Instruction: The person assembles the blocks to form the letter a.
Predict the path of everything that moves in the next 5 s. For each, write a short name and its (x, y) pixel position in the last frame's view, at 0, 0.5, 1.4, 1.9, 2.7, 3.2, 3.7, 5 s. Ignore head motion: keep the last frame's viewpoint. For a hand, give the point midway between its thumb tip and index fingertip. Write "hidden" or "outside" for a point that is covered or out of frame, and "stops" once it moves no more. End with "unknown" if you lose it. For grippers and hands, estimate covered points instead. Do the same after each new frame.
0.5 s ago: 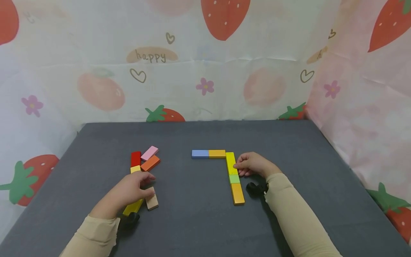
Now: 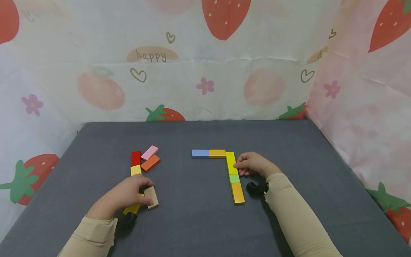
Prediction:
natural wood block: (152, 198) (152, 198) (164, 196) (166, 198) (198, 179) (215, 177) (219, 176) (222, 175)
left hand: (155, 191) (156, 191) (168, 190) (168, 195) (197, 173) (213, 171) (216, 171) (220, 172)

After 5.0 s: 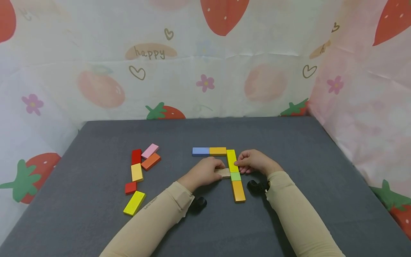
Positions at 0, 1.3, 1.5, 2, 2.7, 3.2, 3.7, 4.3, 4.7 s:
bright yellow block: (134, 203) (134, 203) (134, 203) (134, 203) (133, 203) (133, 204) (136, 203) (142, 198) (155, 185)
left hand: (220, 170) (191, 165) (180, 167) (153, 176) (138, 192) (138, 197) (142, 197) (147, 192) (160, 180)

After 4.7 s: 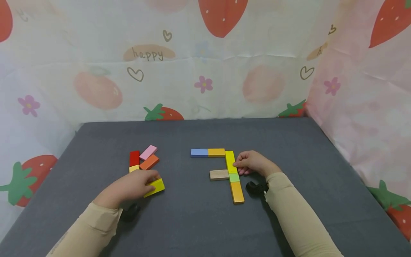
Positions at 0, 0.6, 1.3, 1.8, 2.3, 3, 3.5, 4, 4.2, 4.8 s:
bright yellow block: (154, 188) (181, 179) (189, 175) (195, 175) (199, 175) stops
left hand: (159, 181) (182, 173) (191, 169) (195, 168) (200, 169) (202, 170) stops

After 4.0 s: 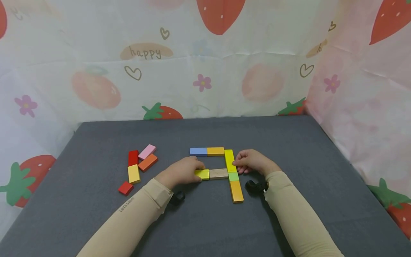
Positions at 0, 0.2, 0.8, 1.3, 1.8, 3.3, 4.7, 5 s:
red-orange block: (148, 162) (148, 162) (148, 162) (148, 162) hidden (150, 162) (161, 167) (166, 171)
left hand: (202, 173) (202, 172) (200, 172) (184, 167) (161, 166) (151, 160) (160, 163) (170, 162)

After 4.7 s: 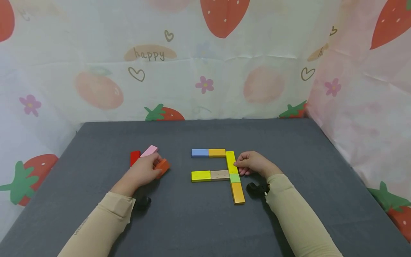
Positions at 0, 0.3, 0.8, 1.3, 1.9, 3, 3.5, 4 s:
red-orange block: (162, 168) (168, 171) (170, 182) (177, 189) (183, 187) (185, 187) stops
left hand: (162, 164) (172, 163) (173, 175) (179, 181) (184, 179) (186, 178) (186, 179) (178, 173)

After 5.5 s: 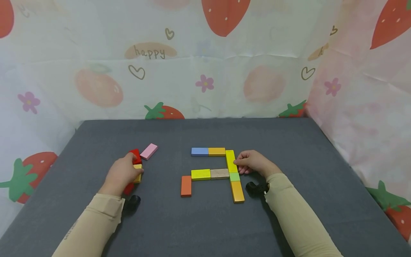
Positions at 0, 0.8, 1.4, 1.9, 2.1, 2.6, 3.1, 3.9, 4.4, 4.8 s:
pale yellow block: (137, 173) (139, 173) (157, 172) (173, 176) (177, 180) (184, 196) (181, 200) (193, 205) stops
left hand: (142, 164) (144, 164) (160, 164) (174, 169) (177, 173) (182, 188) (180, 193) (188, 199) stops

